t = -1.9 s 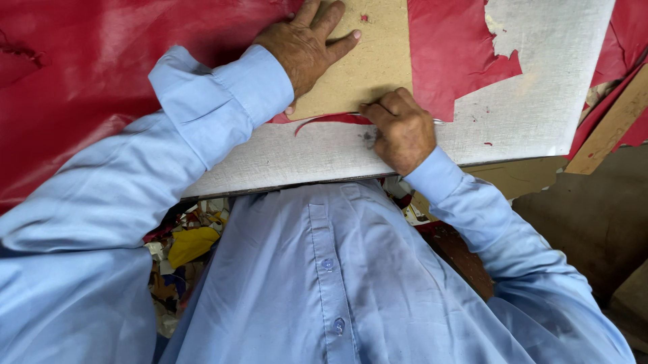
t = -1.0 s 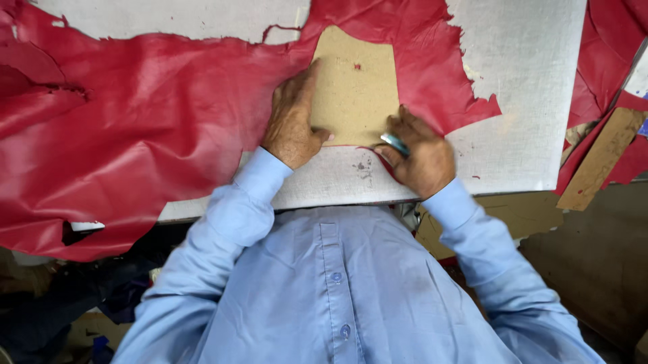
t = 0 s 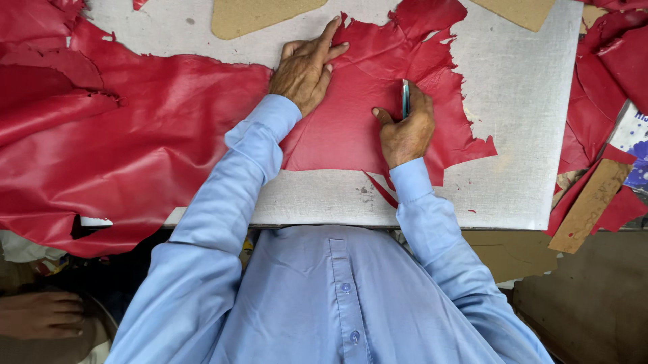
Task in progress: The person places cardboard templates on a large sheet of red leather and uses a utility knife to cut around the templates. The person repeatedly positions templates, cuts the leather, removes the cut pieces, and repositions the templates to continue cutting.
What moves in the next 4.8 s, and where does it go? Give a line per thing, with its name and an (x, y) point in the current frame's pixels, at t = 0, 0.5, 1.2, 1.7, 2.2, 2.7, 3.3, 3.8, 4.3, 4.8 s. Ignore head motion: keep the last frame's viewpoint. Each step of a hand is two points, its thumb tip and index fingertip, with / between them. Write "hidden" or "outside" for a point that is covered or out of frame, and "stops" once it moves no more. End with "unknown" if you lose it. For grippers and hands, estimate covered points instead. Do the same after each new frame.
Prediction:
teal utility knife: (406, 98) (388, 91) (387, 163) (532, 194) (527, 173) (524, 157) (523, 109) (444, 125) (489, 148) (463, 117)
large red leather sheet: (142, 136) (142, 136) (142, 136) (142, 136) (142, 136) (152, 127) (154, 116) (135, 130) (148, 136) (145, 133)
wide red leather panel: (349, 119) (346, 123) (338, 169) (511, 165) (406, 83) outside stops
left hand: (326, 71)/(331, 23) (323, 73)/(329, 23) (326, 73)/(333, 23) (339, 71)/(352, 38) (344, 92)/(343, 57) (365, 38)/(348, 3) outside (292, 134)/(278, 117) (322, 113)/(303, 85) (314, 108)/(308, 99)
right hand: (371, 114)/(405, 83) (374, 102)/(388, 90) (373, 173)/(375, 168) (544, 158)/(541, 150) unknown

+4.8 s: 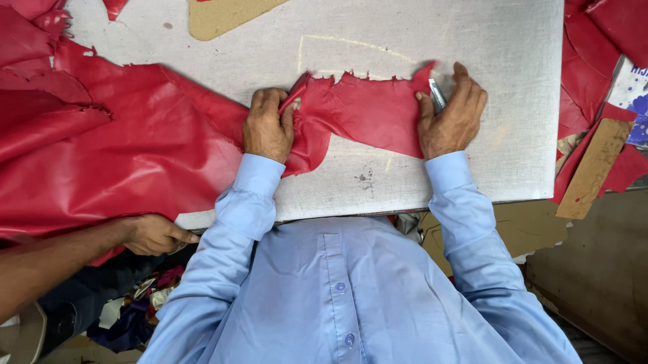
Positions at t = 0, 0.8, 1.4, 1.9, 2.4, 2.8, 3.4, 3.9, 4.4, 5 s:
teal utility knife: (437, 97) (465, 120) (465, 120) (465, 120) (465, 120) (465, 120) (436, 95) (381, 57) (317, 11) (446, 100)
narrow cardboard template: (593, 169) (593, 169) (603, 163) (479, 100) (378, 123) (370, 122) (350, 118) (350, 133) (340, 120) (345, 121)
left hand: (293, 105)/(285, 96) (327, 122)/(320, 100) (402, 212)/(394, 135) (350, 156)/(320, 98) (328, 132)/(325, 117) (333, 135)/(324, 119) (371, 177)/(361, 129) (372, 193)/(364, 136) (370, 192)/(361, 138) (377, 199)/(363, 143)
right hand: (414, 100)/(453, 76) (296, 181)/(290, 140) (562, 196)/(600, 188) (451, 158)/(480, 126) (405, 154)/(415, 139) (402, 152)/(410, 145) (448, 109)/(458, 91) (337, 118)/(312, 117) (340, 63)/(313, 63) (362, 110)/(355, 103)

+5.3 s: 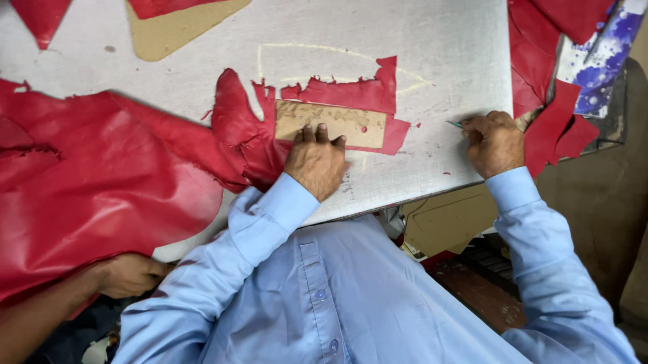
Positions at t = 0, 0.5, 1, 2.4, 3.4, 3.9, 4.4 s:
teal utility knife: (461, 125) (408, 118) (407, 184) (399, 184) (629, 103) outside hidden
narrow cardboard template: (331, 124) (330, 118) (340, 116) (343, 130) (573, 85) (533, 87) (533, 87)
red leather strip: hidden hidden hidden (328, 119) (581, 83) hidden hidden
ragged red leather offcut: (349, 91) (349, 91) (349, 91) (349, 91) (364, 85) (457, 225) hidden
irregular red leather piece: hidden hidden hidden hidden (574, 2) outside outside
left hand: (349, 163)/(339, 140) (366, 130)/(387, 119) (310, 115)/(331, 99) (306, 150)/(294, 115) (342, 101)/(335, 69) (411, 208)/(426, 190) (356, 98)/(335, 56)
right hand: (465, 132)/(459, 126) (396, 127)/(402, 108) (401, 188)/(390, 170) (356, 194)/(355, 179) (559, 110)/(588, 89) (513, 10)/outside outside

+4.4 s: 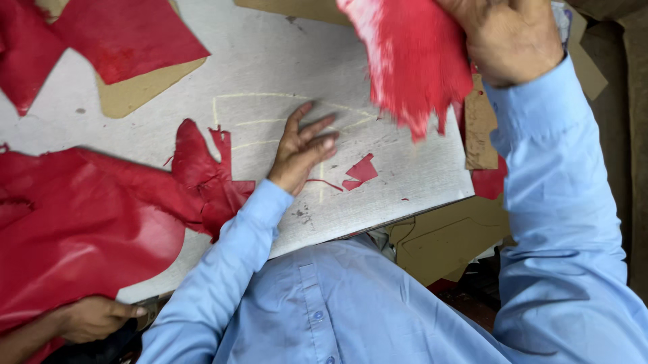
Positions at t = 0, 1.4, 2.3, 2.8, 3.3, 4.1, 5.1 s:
teal utility knife: hidden (416, 158) (490, 165) (356, 162) (359, 150) (360, 151) (248, 67)
narrow cardboard template: (479, 123) (479, 123) (469, 107) (314, 136) (311, 129) (310, 128) (296, 129)
irregular red leather piece: (415, 56) (299, 133) (292, 120) (261, 103) stops
left hand: (327, 141)/(310, 104) (195, 103)/(177, 98) (289, 162)/(257, 112) (269, 152)/(274, 136) (265, 146)/(270, 135) (264, 147)/(267, 133) (300, 153)/(296, 135)
right hand: (445, 15)/(437, 30) (391, 146)/(393, 149) (444, 152)/(470, 129) (348, 157)/(354, 138) (351, 145)/(355, 131) (354, 149)/(358, 134) (268, 112)/(247, 125)

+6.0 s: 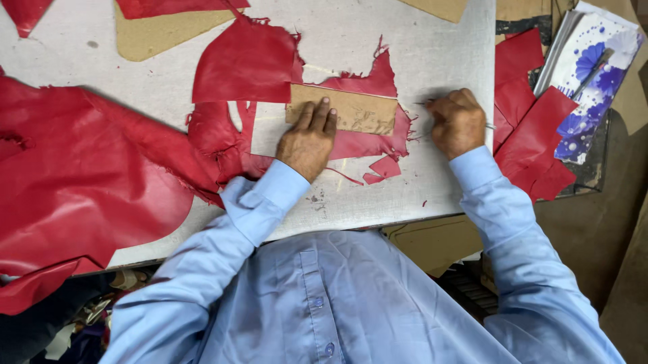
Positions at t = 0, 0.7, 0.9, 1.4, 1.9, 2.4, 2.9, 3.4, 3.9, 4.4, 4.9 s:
teal utility knife: (446, 109) (399, 148) (416, 170) (369, 119) (420, 138) (472, 157) (438, 90) (569, 138) (640, 177) (604, 98) (457, 219)
narrow cardboard template: (342, 109) (356, 112) (361, 104) (362, 104) (363, 101) (359, 106) (363, 158) (361, 163) (365, 166) (365, 166) (386, 167)
irregular red leather piece: (281, 79) (281, 79) (281, 79) (281, 79) (281, 79) (281, 79) (281, 79) (383, 97) (453, 125) (387, 200) hidden
red leather strip: hidden hidden hidden hidden hidden hidden (369, 96) (530, 109) (641, 140) (569, 116) (577, 121)
left hand: (324, 132)/(331, 110) (328, 123)/(341, 102) (331, 115)/(346, 95) (316, 115)/(345, 94) (316, 116)/(343, 95) (311, 113)/(336, 97) (316, 163)/(344, 143) (322, 178)/(344, 142) (473, 183)/(500, 127) (421, 213)/(424, 208) (353, 174)/(358, 128)
right hand: (431, 111)/(422, 105) (398, 146)/(399, 133) (416, 176)/(413, 161) (379, 125)/(366, 110) (358, 126)/(343, 117) (440, 149)/(428, 138) (404, 112)/(432, 89) (538, 128)/(545, 132) (597, 162)/(613, 160) (586, 105)/(613, 90) (465, 238)/(453, 225)

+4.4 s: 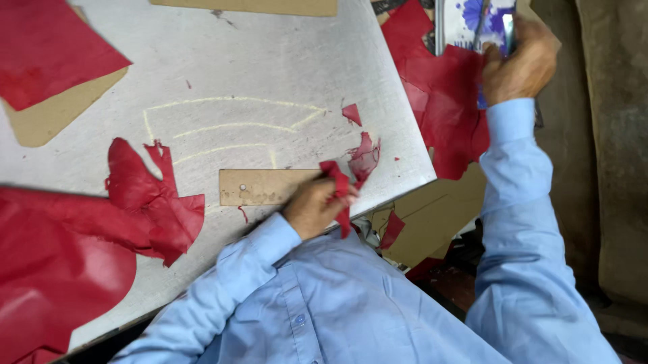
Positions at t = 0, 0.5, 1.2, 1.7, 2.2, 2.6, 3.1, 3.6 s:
teal utility knife: (508, 32) (405, 194) (440, 118) (234, 133) (277, 93) (401, 85) (370, 109) (340, 132)
large red leather sheet: (51, 268) (51, 268) (51, 268) (51, 268) (17, 266) (66, 237) (78, 239) (70, 247)
narrow cardboard template: (269, 187) (300, 168) (387, 67) (395, 54) stops
red leather strip: (456, 69) (504, 37) stops
twisted red leather scrap: hidden hidden hidden hidden hidden hidden (356, 113) (374, 107)
left hand: (357, 202)/(361, 195) (281, 181)/(271, 134) (216, 237)/(187, 221) (193, 240)/(104, 218) (169, 224)/(77, 188) (210, 160)/(193, 127) (250, 145)/(233, 149) (97, 155)/(75, 145)
right hand: (494, 44)/(513, 22) (416, 212)/(403, 202) (405, 117)/(407, 105) (211, 144)/(211, 140) (256, 93)/(251, 92) (385, 81)/(396, 71) (287, 154)/(274, 135) (335, 148)/(333, 124)

